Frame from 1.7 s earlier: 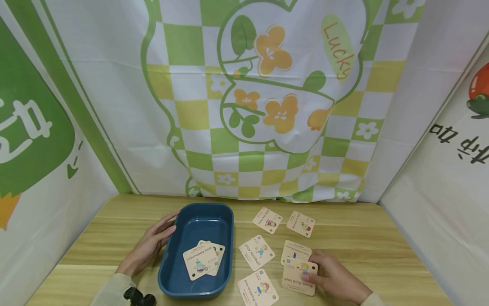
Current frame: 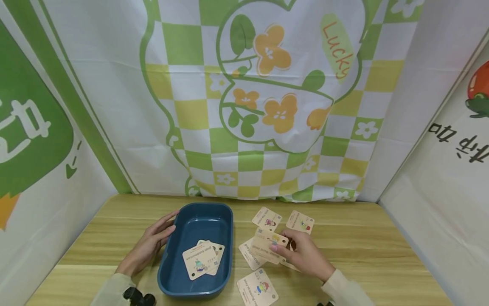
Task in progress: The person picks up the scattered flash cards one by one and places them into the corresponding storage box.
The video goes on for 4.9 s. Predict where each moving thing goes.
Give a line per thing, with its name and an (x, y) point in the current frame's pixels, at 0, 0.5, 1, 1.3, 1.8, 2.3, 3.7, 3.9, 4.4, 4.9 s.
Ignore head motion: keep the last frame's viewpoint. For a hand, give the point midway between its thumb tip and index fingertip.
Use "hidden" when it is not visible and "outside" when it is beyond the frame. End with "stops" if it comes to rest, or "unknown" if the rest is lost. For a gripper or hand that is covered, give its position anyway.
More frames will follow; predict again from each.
flash card with blond boy picture: (270, 246) (254, 238) (239, 238) (232, 238) (225, 243) (222, 245) (205, 264) stops
right hand: (265, 245) (254, 239) (240, 238) (234, 239) (222, 239) (220, 241) (222, 247) (225, 247) (241, 248) (262, 250)

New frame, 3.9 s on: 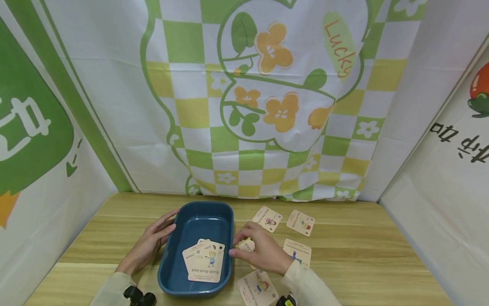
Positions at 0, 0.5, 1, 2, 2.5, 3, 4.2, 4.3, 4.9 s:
right hand: (225, 246) (242, 247) (262, 249) (287, 255) (288, 255) (290, 256) (292, 257) (292, 257) (293, 253)

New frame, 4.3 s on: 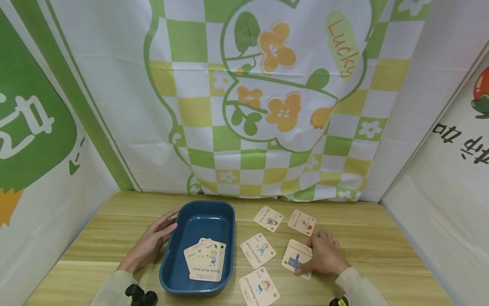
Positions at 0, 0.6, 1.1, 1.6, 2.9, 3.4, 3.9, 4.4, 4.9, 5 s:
flash card with blackboard picture: (297, 258) (298, 262) (297, 264) (296, 262) (276, 244) (264, 240) (247, 238) (228, 238) (218, 241) (218, 242)
right hand: (293, 257) (294, 253) (294, 252) (293, 252) (274, 238) (263, 234) (246, 232) (229, 233) (220, 236) (219, 237)

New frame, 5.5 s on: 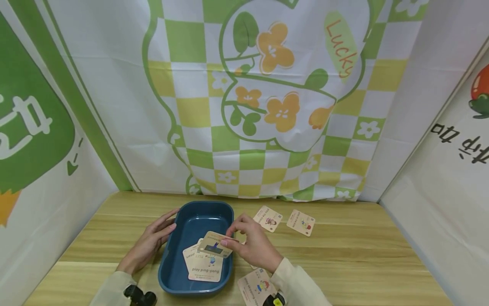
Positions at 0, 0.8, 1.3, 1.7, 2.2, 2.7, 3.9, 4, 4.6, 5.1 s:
flash card with blackboard picture: (216, 245) (211, 253) stops
right hand: (218, 239) (214, 243) (217, 244) (225, 244) (242, 247) (250, 263) (256, 284) stops

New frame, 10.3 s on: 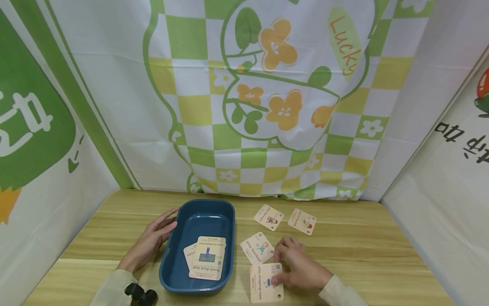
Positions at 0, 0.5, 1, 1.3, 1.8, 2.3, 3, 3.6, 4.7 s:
flash card with rainbow picture: (267, 282) (268, 278) (270, 276) (271, 269) (268, 257) (261, 246) (246, 238) (231, 236) (217, 254)
right hand: (267, 269) (270, 262) (274, 259) (275, 257) (274, 247) (268, 237) (255, 230) (239, 228) (221, 244)

